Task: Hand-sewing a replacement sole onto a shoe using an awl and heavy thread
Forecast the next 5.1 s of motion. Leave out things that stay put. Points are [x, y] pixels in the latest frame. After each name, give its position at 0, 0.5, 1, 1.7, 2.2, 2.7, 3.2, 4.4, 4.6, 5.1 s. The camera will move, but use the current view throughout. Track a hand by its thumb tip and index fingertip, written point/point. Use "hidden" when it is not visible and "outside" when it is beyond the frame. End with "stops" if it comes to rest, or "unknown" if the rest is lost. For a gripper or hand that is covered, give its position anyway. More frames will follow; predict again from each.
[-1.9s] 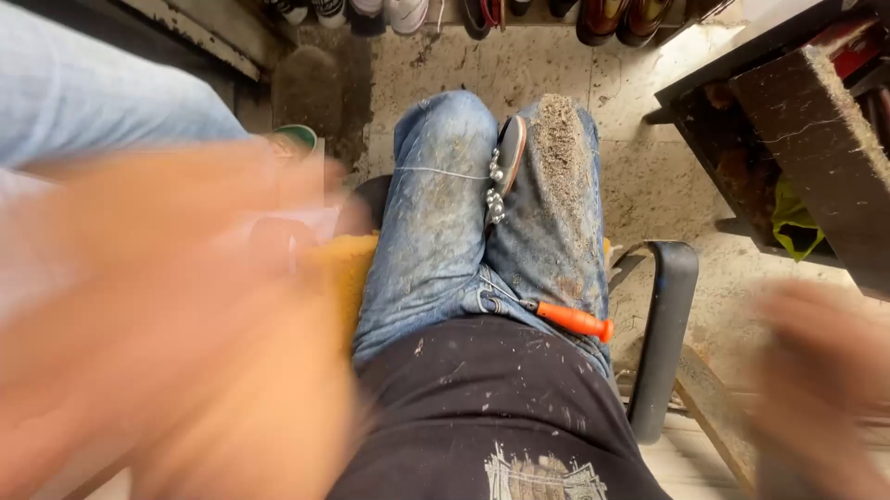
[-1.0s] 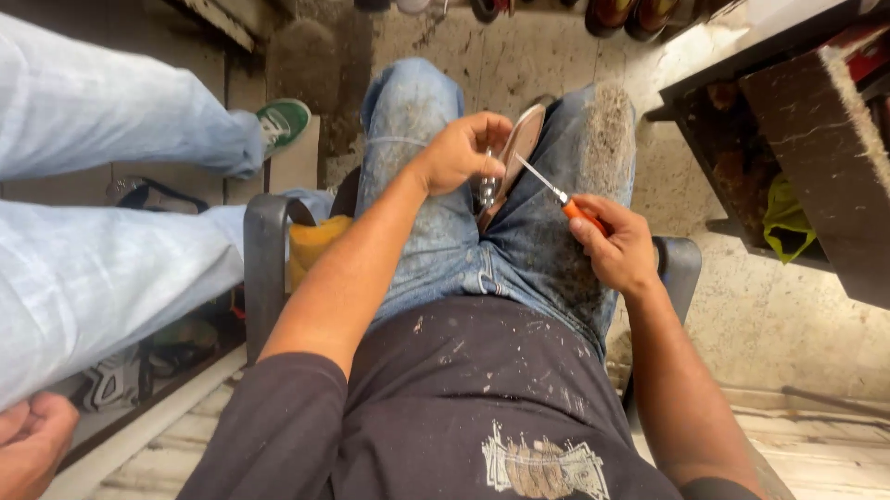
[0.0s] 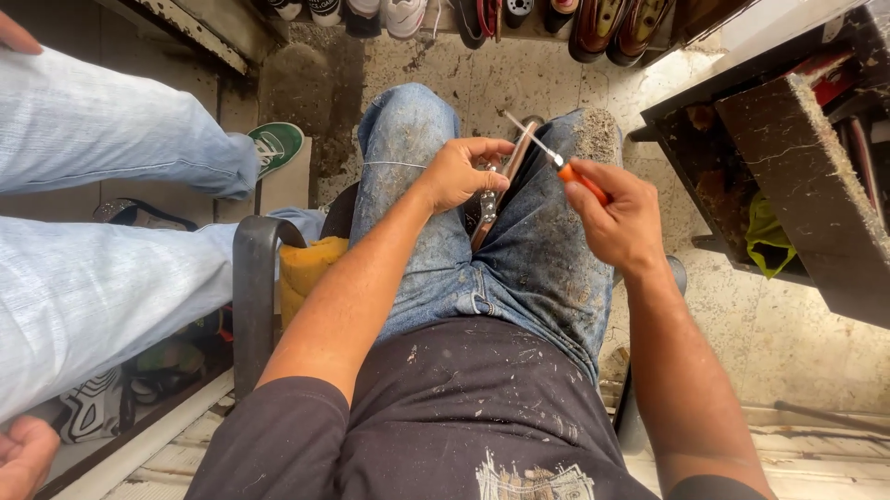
orange-handled awl: [566, 171] [587, 233] [568, 227] [571, 221] [585, 223] [573, 219] [584, 232] [581, 227] stops
left hand: [512, 185]/[512, 145] [506, 187]/[507, 144] [500, 185]/[505, 148] [506, 181]/[511, 145] [522, 187]/[524, 155] [510, 181]/[527, 125] [514, 208]/[543, 137] [516, 210]/[544, 147] stops
right hand: [573, 178]/[573, 154] [594, 241]/[593, 223] [565, 233]/[564, 216] [575, 233]/[571, 216] [591, 237]/[587, 216] [573, 236]/[570, 213] [589, 251]/[582, 230] [591, 240]/[582, 220] [589, 241]/[579, 221] [585, 242]/[573, 219]

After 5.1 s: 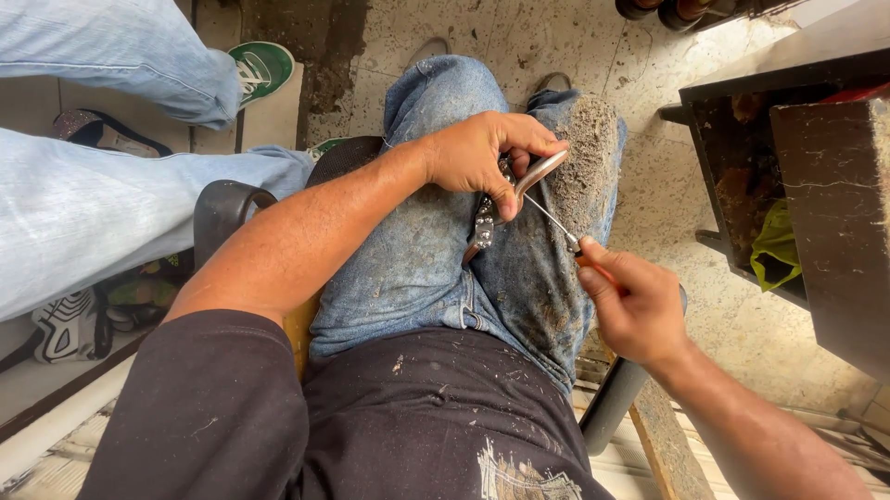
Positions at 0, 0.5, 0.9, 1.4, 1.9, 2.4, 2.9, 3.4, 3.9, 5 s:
silver sandal with beaded straps: [509, 199] [501, 210] [499, 225] [527, 211] [530, 219] [516, 201] [513, 212] [544, 205] [553, 198] [553, 198]
orange-handled awl: [581, 258] [577, 256] [594, 266] [594, 266] [594, 266] [586, 254] [607, 251] hidden hidden [622, 249]
white heavy thread: [395, 164] [395, 164] [395, 164] [395, 164] [395, 164] [395, 164] [395, 164] [395, 164] [429, 216] [392, 262]
left hand: [516, 221]/[559, 151] [520, 230]/[563, 155] [536, 229]/[572, 167] [533, 230]/[577, 161] [468, 243]/[569, 159] [531, 214]/[563, 148] [542, 212]/[559, 156] [456, 171]/[473, 116] [416, 194]/[414, 194] [501, 319]/[517, 247]
right hand: [588, 274]/[581, 246] [567, 259]/[570, 238] [477, 210]/[512, 88] [473, 381]/[522, 283] [511, 158]/[562, 56] [566, 272]/[592, 238] [590, 275]/[608, 228] [613, 229]/[611, 204] [558, 280]/[589, 241] [499, 293]/[490, 302]

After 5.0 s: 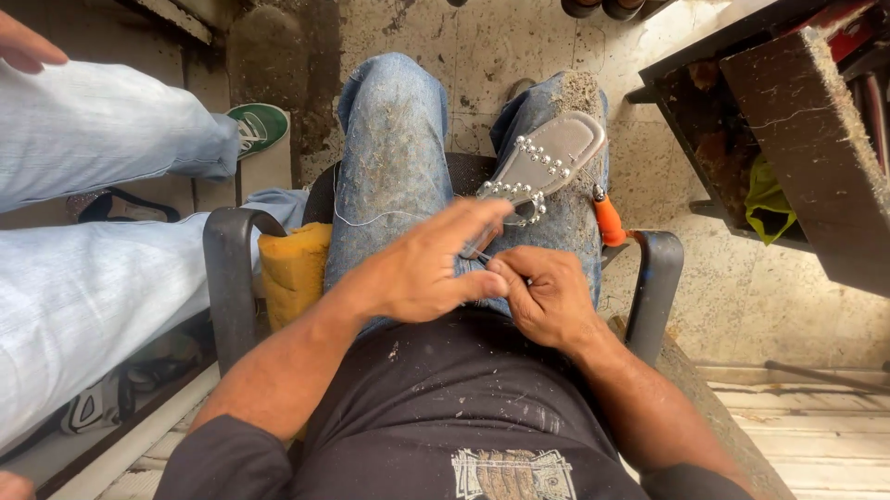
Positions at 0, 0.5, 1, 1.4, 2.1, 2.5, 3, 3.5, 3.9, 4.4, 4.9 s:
silver sandal with beaded straps: [537, 169] [537, 169] [542, 180] [529, 173] [517, 182] [519, 172] [499, 173] [494, 166] [501, 170] [484, 175] [462, 188]
orange-handled awl: [605, 212] [605, 212] hidden hidden hidden hidden [717, 235] [665, 231] [618, 228] hidden hidden
white heavy thread: [389, 215] [495, 215] [407, 207] [404, 206] [396, 205] [397, 199] [559, 182] [426, 170] [437, 177] [403, 170] [401, 150]
left hand: [501, 273]/[505, 211] [474, 199]/[480, 214] [507, 150]/[540, 189] [482, 192]/[537, 170] [504, 207]/[507, 197] [499, 198]/[501, 199] [498, 211]/[488, 151] [383, 179]/[361, 105] [399, 184]/[409, 157] [357, 176]/[344, 162] [361, 143]/[344, 150]
right hand: [498, 264]/[493, 276] [524, 244]/[521, 255] [583, 180]/[582, 173] [549, 193]/[549, 201] [542, 196]/[548, 197] [527, 189]/[549, 192] [592, 183]/[647, 199] [694, 245]/[730, 213] [512, 164]/[540, 119] [529, 157]/[545, 101] [508, 160]/[507, 103]

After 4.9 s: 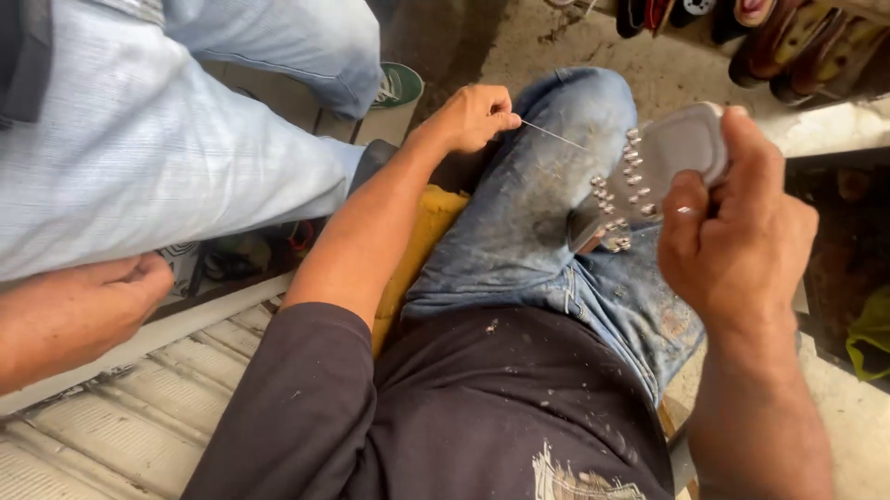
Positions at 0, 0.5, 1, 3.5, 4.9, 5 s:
silver sandal with beaded straps: [644, 181] [638, 158] [664, 167] [668, 194] stops
white heavy thread: [553, 135] [538, 113] [547, 148] [574, 150] stops
left hand: [517, 116]/[499, 117] [497, 110]/[470, 103] [487, 136]/[475, 141] [509, 87]/[549, 86] [546, 188]/outside [556, 227]/[501, 13]
right hand: [707, 168]/[740, 113] [696, 160]/[725, 105] [728, 161]/[764, 105] [726, 177]/[724, 135] [716, 177]/[734, 134] [718, 176]/[734, 135]

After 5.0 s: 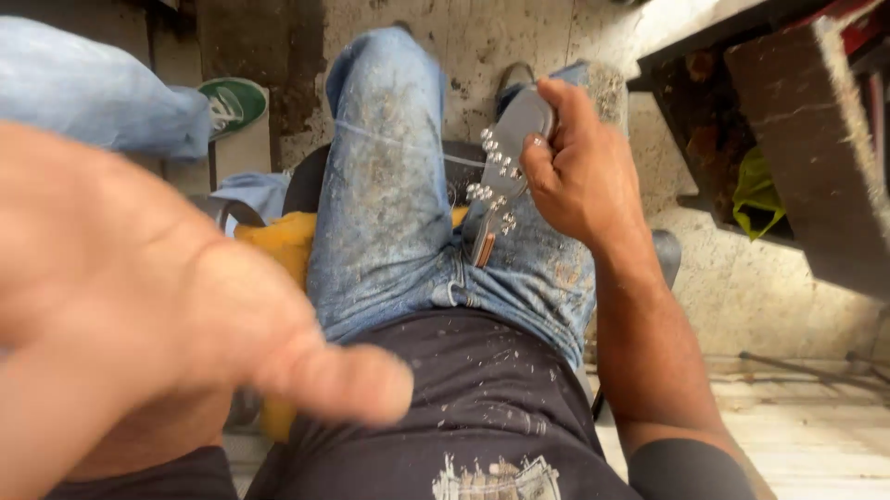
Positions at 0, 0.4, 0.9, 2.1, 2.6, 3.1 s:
silver sandal with beaded straps: [508, 169] [506, 169] [507, 170] [480, 162] [482, 117] [463, 152]
white heavy thread: [410, 146] [457, 173] [433, 148] [411, 167] [460, 117] [381, 107]
left hand: [397, 258]/[184, 68] [449, 208]/[453, 167] [378, 140]/[356, 166] [164, 170]/[181, 196] [364, 170]/[343, 195] [285, 65]/[254, 78]
right hand: [545, 142]/[547, 92] [542, 151]/[542, 94] [547, 139]/[552, 86] [512, 139]/[515, 80] [545, 74]/[541, 3] [497, 113]/[497, 60]

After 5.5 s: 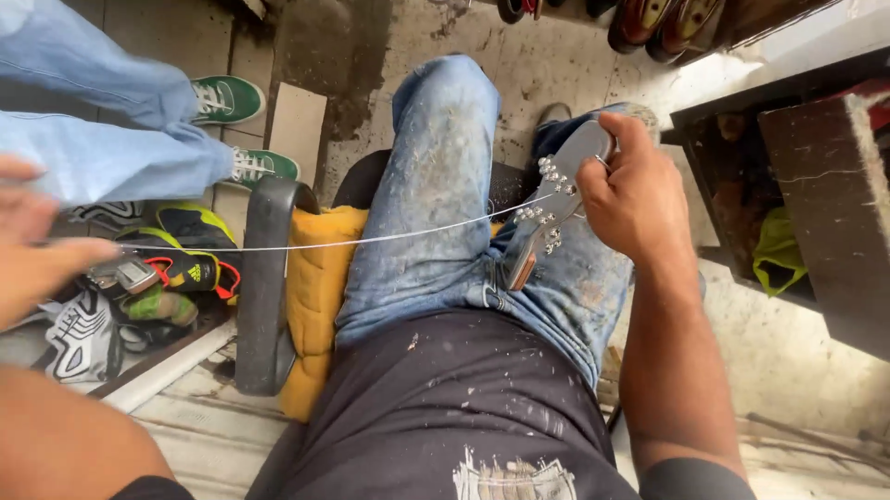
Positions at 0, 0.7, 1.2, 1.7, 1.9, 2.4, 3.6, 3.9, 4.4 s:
silver sandal with beaded straps: [553, 201] [552, 191] [548, 186] [544, 183] stops
orange-handled awl: hidden [727, 260] [601, 331] [485, 325] [752, 135] [654, 181] outside [662, 177] [759, 207]
white heavy thread: [334, 243] [638, 173] [608, 165] [608, 165] [607, 168] [578, 163] [627, 174] [590, 163] [623, 170]
left hand: [113, 240]/[47, 176] [570, 188]/[601, 111] [559, 181]/[574, 130] [548, 158]/[560, 136] [544, 149]/[558, 132] [562, 158]/[566, 141] [562, 161]/[564, 153] [568, 167]/[565, 153] [561, 160]/[560, 148]
right hand: [599, 168]/[607, 120] [732, 185]/[737, 145] [575, 321]/[584, 300] [486, 298]/[495, 307] [719, 127]/[742, 103] [616, 182]/[640, 168] [833, 197]/[875, 185] [624, 181]/[651, 170] [728, 199]/[765, 180]

